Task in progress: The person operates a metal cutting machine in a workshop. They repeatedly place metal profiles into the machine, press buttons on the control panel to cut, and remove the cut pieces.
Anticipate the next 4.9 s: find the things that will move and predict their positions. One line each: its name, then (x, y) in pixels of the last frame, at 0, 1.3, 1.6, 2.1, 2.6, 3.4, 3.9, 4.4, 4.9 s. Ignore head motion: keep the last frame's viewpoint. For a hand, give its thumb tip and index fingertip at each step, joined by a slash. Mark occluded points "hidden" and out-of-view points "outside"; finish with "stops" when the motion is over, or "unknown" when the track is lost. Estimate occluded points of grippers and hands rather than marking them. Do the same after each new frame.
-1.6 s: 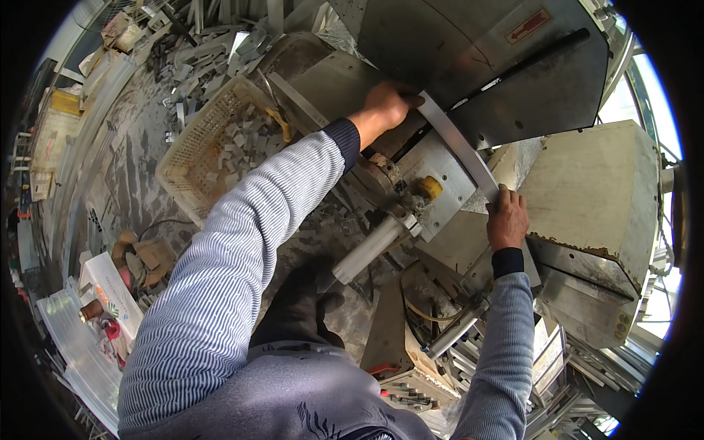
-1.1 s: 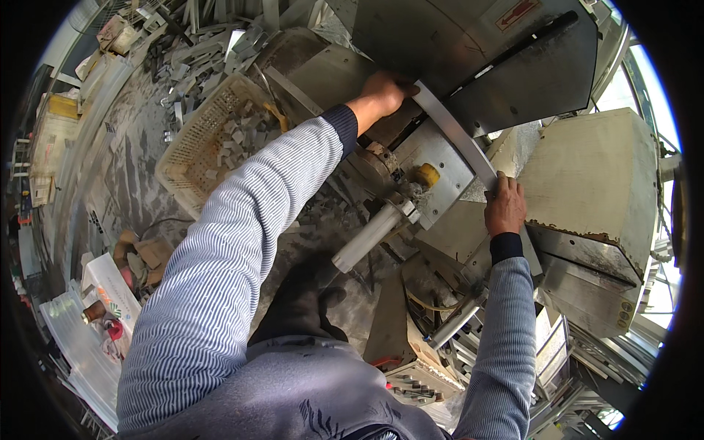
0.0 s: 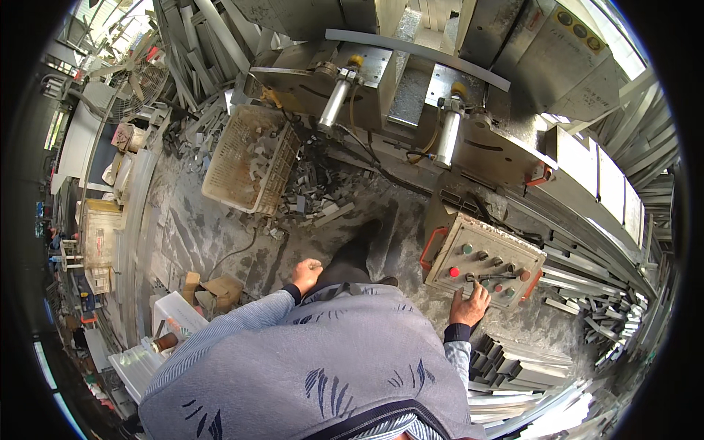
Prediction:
left hand: (320, 268)/(318, 264) (303, 249)/(301, 244) (325, 249)/(322, 245) (321, 256)/(317, 252) stops
right hand: (462, 293)/(476, 282) (483, 302)/(509, 296) (485, 300)/(510, 289) stops

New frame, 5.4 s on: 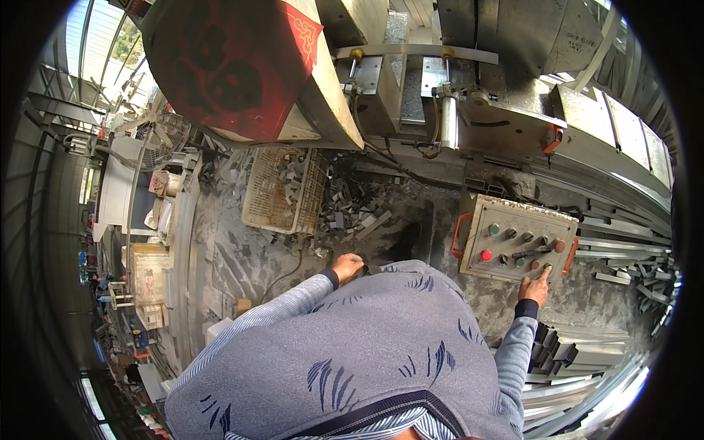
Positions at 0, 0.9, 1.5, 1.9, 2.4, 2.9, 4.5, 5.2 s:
left hand: (363, 263)/(360, 261) (358, 265)/(357, 263) (359, 269)/(358, 268) (347, 233)/(346, 230) (314, 74)/(307, 72) (326, 69)/(321, 64) (342, 60)/(338, 60) (333, 60)/(330, 60)
right hand: (529, 280)/(552, 265) (513, 275)/(518, 275) (508, 253)/(504, 261) (509, 254)/(505, 260) (513, 263)/(508, 268) (519, 274)/(514, 278) (509, 282)/(514, 278) (512, 286)/(516, 281)

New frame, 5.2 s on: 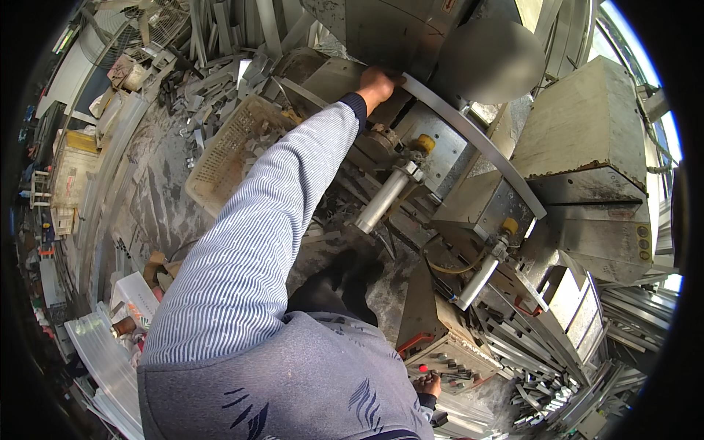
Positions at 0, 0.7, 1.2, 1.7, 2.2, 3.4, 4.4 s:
left hand: (404, 80)/(397, 74) (405, 80)/(396, 74) (403, 80)/(395, 75) (393, 81)/(382, 70) (303, 216)/(300, 209) (294, 273)/(294, 267) (305, 306)/(304, 301)
right hand: (425, 376)/(429, 373) (438, 374)/(435, 373) (437, 374)/(433, 376) (435, 377)/(426, 375) (441, 368)/(433, 369) (443, 378)/(439, 377) (445, 374)/(463, 373)

